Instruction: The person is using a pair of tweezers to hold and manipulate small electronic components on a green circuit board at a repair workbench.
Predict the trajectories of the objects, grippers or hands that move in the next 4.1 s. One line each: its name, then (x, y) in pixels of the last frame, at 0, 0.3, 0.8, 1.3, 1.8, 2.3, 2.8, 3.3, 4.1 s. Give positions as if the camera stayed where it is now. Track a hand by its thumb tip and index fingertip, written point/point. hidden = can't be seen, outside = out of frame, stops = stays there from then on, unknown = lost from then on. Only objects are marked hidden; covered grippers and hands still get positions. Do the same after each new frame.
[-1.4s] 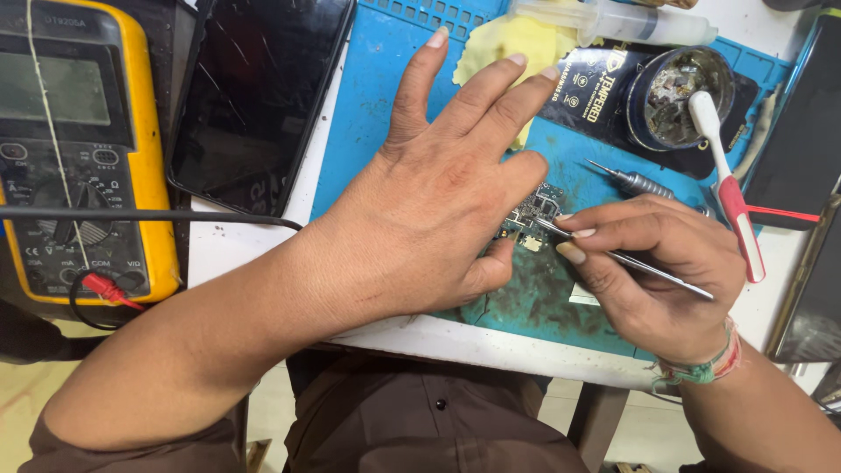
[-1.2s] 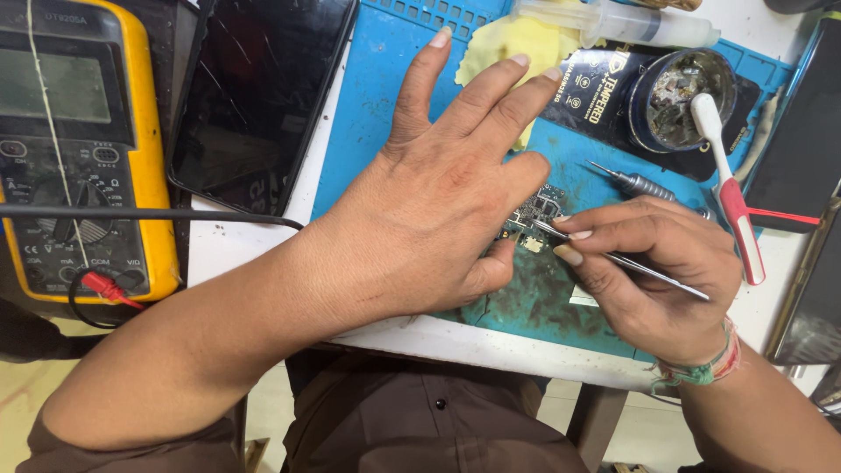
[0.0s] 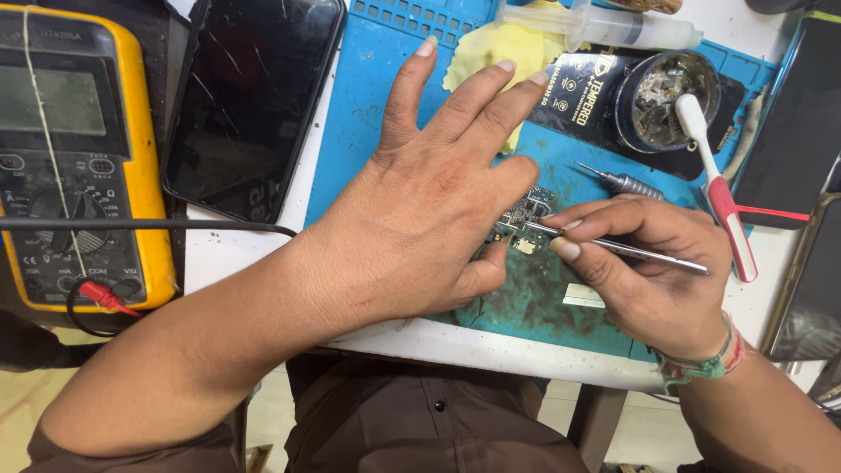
metal tweezers: (618, 247) (625, 242) (616, 247) (626, 244) (617, 250) (603, 271) stops
right hand: (569, 248)/(574, 233) (578, 242)/(586, 234) (568, 244)/(576, 232) (578, 244)/(592, 233) (565, 246)/(577, 232) (553, 254)/(565, 246) (556, 256)/(574, 244) (550, 255)/(561, 253) (565, 249)/(575, 248)

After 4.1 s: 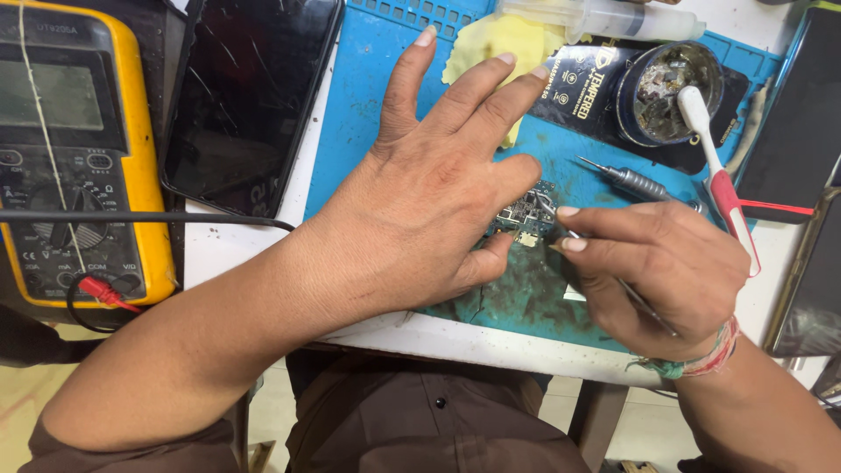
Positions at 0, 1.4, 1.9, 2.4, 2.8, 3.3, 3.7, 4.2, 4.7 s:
metal tweezers: (608, 268) (627, 247) (627, 245) (626, 248) stops
left hand: (506, 239)/(500, 190) (495, 245)/(502, 184) (491, 244)/(499, 184) (488, 246)/(502, 185) (491, 251)/(500, 187) stops
right hand: (567, 245)/(578, 243) (574, 242)/(583, 219) (577, 240)/(584, 220) (576, 242)/(582, 224) stops

